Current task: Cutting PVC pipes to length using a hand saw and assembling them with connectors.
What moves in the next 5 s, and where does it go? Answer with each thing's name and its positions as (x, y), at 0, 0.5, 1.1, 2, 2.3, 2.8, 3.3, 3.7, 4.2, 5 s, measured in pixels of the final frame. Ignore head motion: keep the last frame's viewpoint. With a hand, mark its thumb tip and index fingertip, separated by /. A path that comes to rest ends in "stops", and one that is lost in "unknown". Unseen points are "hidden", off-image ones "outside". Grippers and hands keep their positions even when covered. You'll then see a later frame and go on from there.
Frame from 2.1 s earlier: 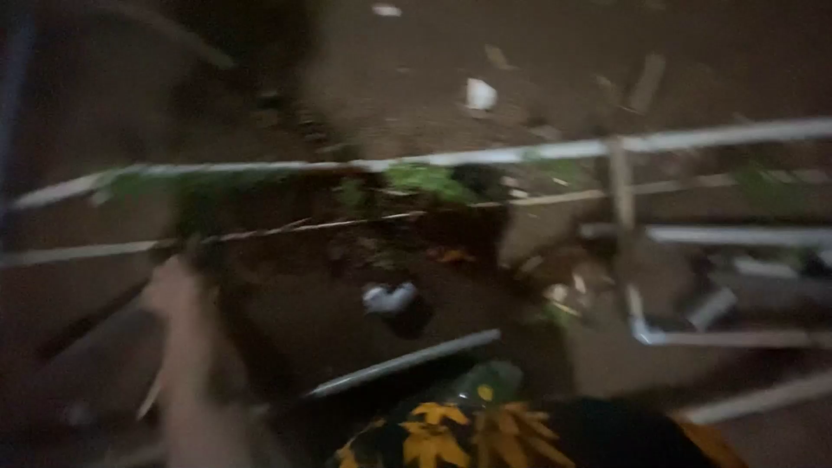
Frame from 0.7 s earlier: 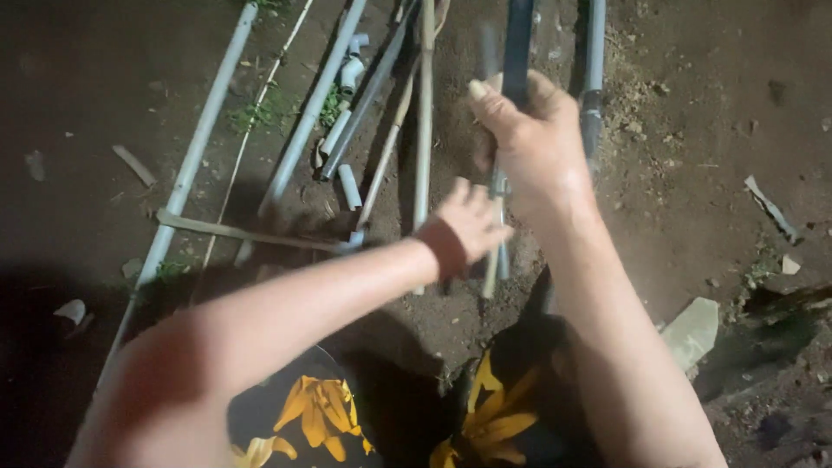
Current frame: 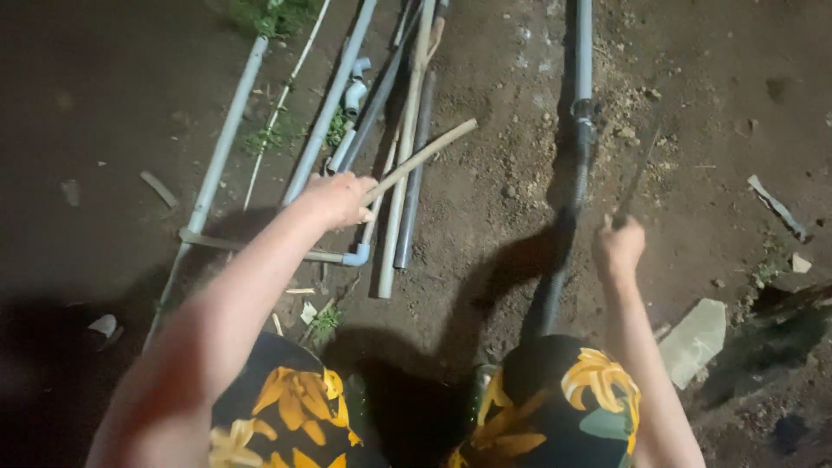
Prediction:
metal saw blade: (638, 166) (591, 198) stops
short curved tan pipe: (416, 161) (415, 203) (415, 203) (438, 180) (445, 162) (535, 126) (531, 250) stops
medium dark gray pipe: (416, 172) (416, 172) (416, 172) (416, 172) (425, 144) (507, 117) (332, 205) stops
left hand: (367, 216)/(372, 188) (538, 235)/(528, 212) (523, 226)/(504, 207) (391, 112)/(374, 103) (381, 114)/(370, 106) (430, 117)/(442, 108) (466, 144)/(459, 128) (464, 155)/(467, 120) (483, 166)/(506, 127) (460, 162)/(470, 122)
right hand: (612, 221)/(612, 218) (506, 214)/(511, 151) (492, 248)/(481, 176) (404, 254)/(428, 247) (420, 216)/(425, 218) (528, 205)/(536, 203) (478, 124)/(489, 113) (472, 143)/(478, 139) (488, 158)/(501, 147) (468, 137)/(474, 123)

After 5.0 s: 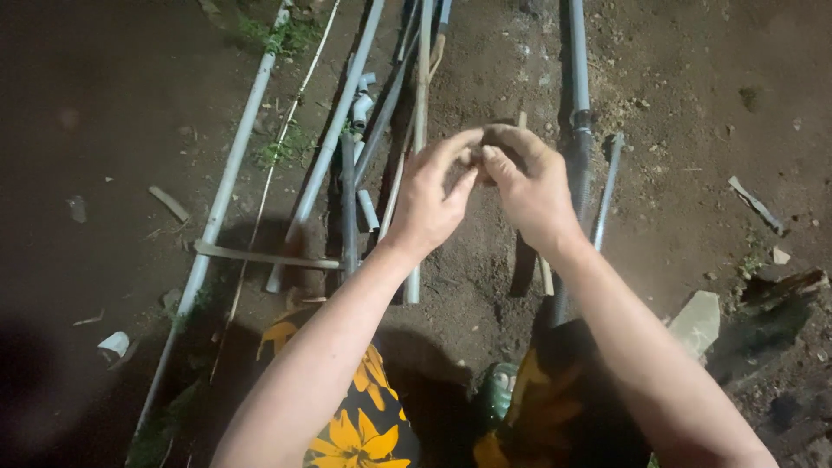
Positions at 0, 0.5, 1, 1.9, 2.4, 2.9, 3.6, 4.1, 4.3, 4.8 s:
medium dark gray pipe: (350, 221) (350, 221) (350, 221) (350, 221) (350, 221) (350, 221) (356, 264) (381, 116) (363, 107) (391, 91)
long tan pipe: (421, 124) (421, 124) (421, 124) (421, 124) (421, 124) (421, 124) (421, 124) (421, 124) (421, 124) (447, 136)
left hand: (475, 171)/(486, 133) (364, 104)/(393, 155) (351, 111)/(428, 96) (485, 197)/(482, 175) (476, 199)/(473, 201) (452, 172)/(468, 165) (353, 138)/(347, 122) (398, 159)/(359, 140) (405, 125)/(354, 112) (411, 123)/(390, 115)
right hand: (485, 148)/(489, 134) (482, 217)/(448, 155) (571, 113)/(492, 138) (482, 129)/(464, 170) (479, 137)/(457, 170) (466, 164)/(444, 172) (337, 321)/(358, 310) (371, 211)/(378, 208) (378, 197)/(379, 184) (412, 291)/(421, 292)

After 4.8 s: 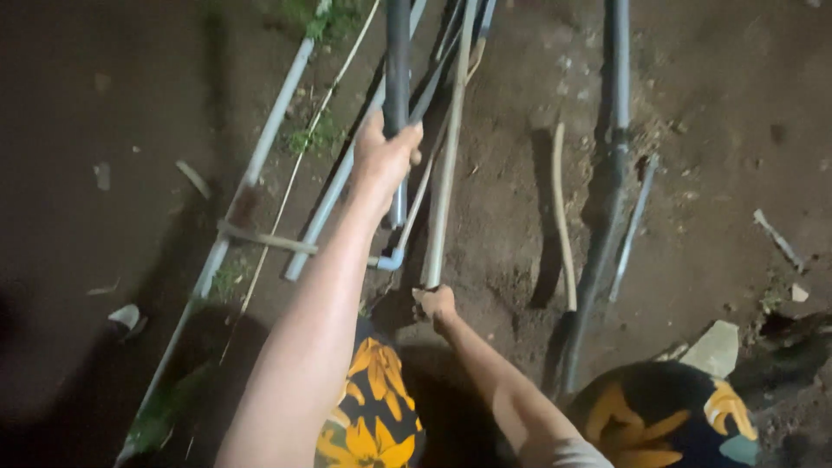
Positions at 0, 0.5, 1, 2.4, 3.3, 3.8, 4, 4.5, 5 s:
metal saw blade: (633, 227) (633, 227) (633, 227) (615, 225) (631, 193) (651, 180) (657, 177) (625, 187) (625, 187)
medium dark gray pipe: (398, 91) (465, 107) (455, 140) (437, 125) (469, 171) (407, 174) stops
long tan pipe: (452, 137) (539, 41) (485, 52) (501, 70) stops
L-shaped pipe assembly with blue elbow: (391, 261) (391, 261) (391, 261) (391, 261) (391, 261) (391, 261) (381, 247) (371, 253) (363, 266)
left hand: (416, 123)/(395, 115) (483, 153)/(469, 158) (476, 141)/(477, 156) (461, 173)/(442, 156) (491, 237)/(466, 195) (477, 214)/(464, 195) (391, 235)/(383, 222) (380, 253)/(365, 257) (382, 248)/(367, 242)
right hand: (414, 293)/(422, 293) (527, 150)/(528, 169) (482, 168)/(480, 181) (589, 292)/(599, 292) (625, 264)/(616, 264) (641, 258)/(642, 261) (647, 266)/(668, 260) (638, 270)/(643, 265) (557, 304)/(554, 292)

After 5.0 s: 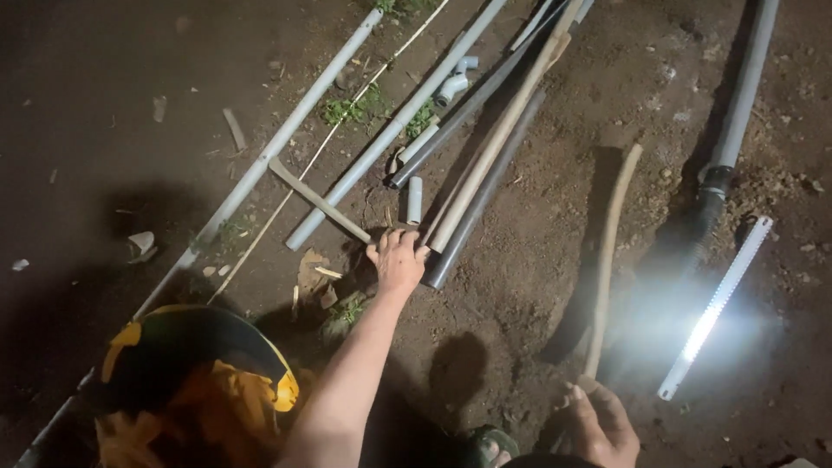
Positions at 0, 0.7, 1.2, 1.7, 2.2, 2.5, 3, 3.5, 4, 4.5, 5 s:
long tan pipe: (506, 124) (506, 124) (504, 104) (516, 89) (636, 133) (748, 167) (769, 196) (689, 166) (632, 159) (608, 142) (757, 187)
left hand: (426, 249)/(416, 236) (398, 191)/(395, 185) (478, 196)/(448, 179) (462, 201)/(451, 206) (611, 220)/(598, 225) (711, 239)/(696, 248) (745, 259)/(730, 279) (676, 218)/(673, 240) (612, 233)/(593, 226) (561, 245)/(560, 241) (667, 297)/(646, 245)
right hand: (577, 399)/(580, 384) (557, 398)/(560, 384) (546, 400)/(548, 390) (536, 393)/(535, 383) (531, 390)/(530, 379) (538, 391)/(535, 382) (543, 391)/(535, 380) (538, 385)/(529, 375) (540, 351)/(525, 344) (495, 362)/(485, 356) (517, 364)/(500, 359)

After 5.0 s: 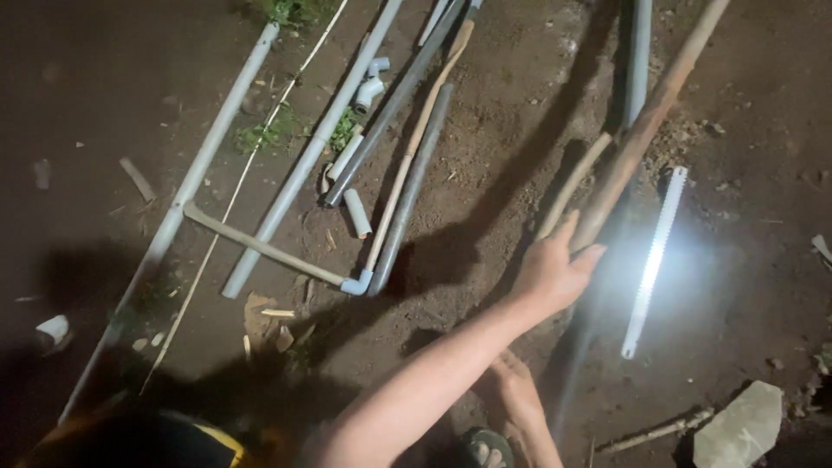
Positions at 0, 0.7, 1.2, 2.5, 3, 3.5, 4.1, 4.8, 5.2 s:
long tan pipe: (646, 130) (663, 111) (643, 120) (669, 111) (612, 112) (631, 123) (599, 117) (569, 118) (577, 123)
short light gray pipe piece: (356, 213) (356, 213) (356, 213) (356, 213) (356, 213) (372, 187) (395, 196) (406, 239) (394, 251)
long dark gray pipe: (391, 107) (391, 107) (391, 107) (428, 101) (410, 96) (432, 99) (443, 102) (448, 126) (441, 131)
left hand: (599, 251)/(570, 205) (641, 206)/(600, 186) (504, 212)/(503, 188) (374, 212)/(364, 198) (385, 211)/(365, 200) (378, 216)/(365, 199) (403, 229)/(394, 221) (424, 260)/(411, 262) (403, 272)/(388, 259)
right hand: (488, 351)/(472, 350) (497, 348)/(484, 346) (576, 325)/(580, 315) (658, 256)/(642, 251) (600, 254)/(596, 246) (587, 260)/(583, 260) (563, 251)/(579, 259) (537, 245)/(554, 252) (544, 241)/(562, 249)

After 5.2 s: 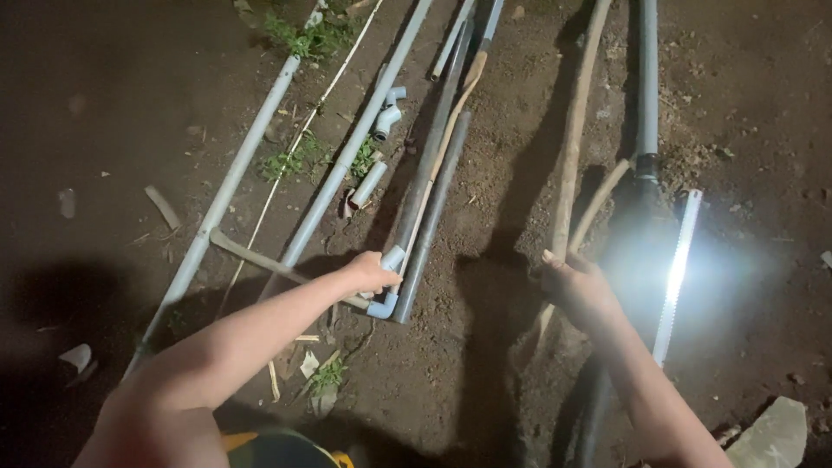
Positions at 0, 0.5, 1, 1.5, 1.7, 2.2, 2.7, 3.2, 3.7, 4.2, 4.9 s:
long tan pipe: (575, 130) (567, 133) (552, 139) (542, 148) (538, 147) (534, 145) (554, 123) (549, 85) (572, 109) (560, 114) (567, 108)
short light gray pipe piece: (389, 264) (433, 255) (480, 310) (487, 316) (487, 318) (485, 319) (426, 319) (415, 387) stops
long dark gray pipe: (433, 137) (402, 142) (402, 142) (402, 142) (402, 142) (402, 142) (402, 142) (396, 138) (413, 132) (408, 115) (412, 139)
left hand: (399, 282)/(383, 268) (446, 260)/(427, 253) (495, 295)/(467, 283) (501, 297)/(469, 292) (500, 298)/(468, 294) (498, 301)/(468, 297) (440, 315)/(426, 302) (362, 281)/(342, 271) (364, 272)/(350, 252) (370, 228)/(353, 224) (390, 271)/(367, 256)
right hand: (543, 251)/(561, 256) (541, 238)/(549, 243) (522, 241)/(525, 246) (512, 244)/(514, 250) (507, 243)/(510, 254) (502, 246)/(511, 253) (518, 253)/(535, 262) (525, 265)/(526, 281) (517, 264)/(531, 274) (507, 269)/(520, 279) (523, 265)/(532, 275)

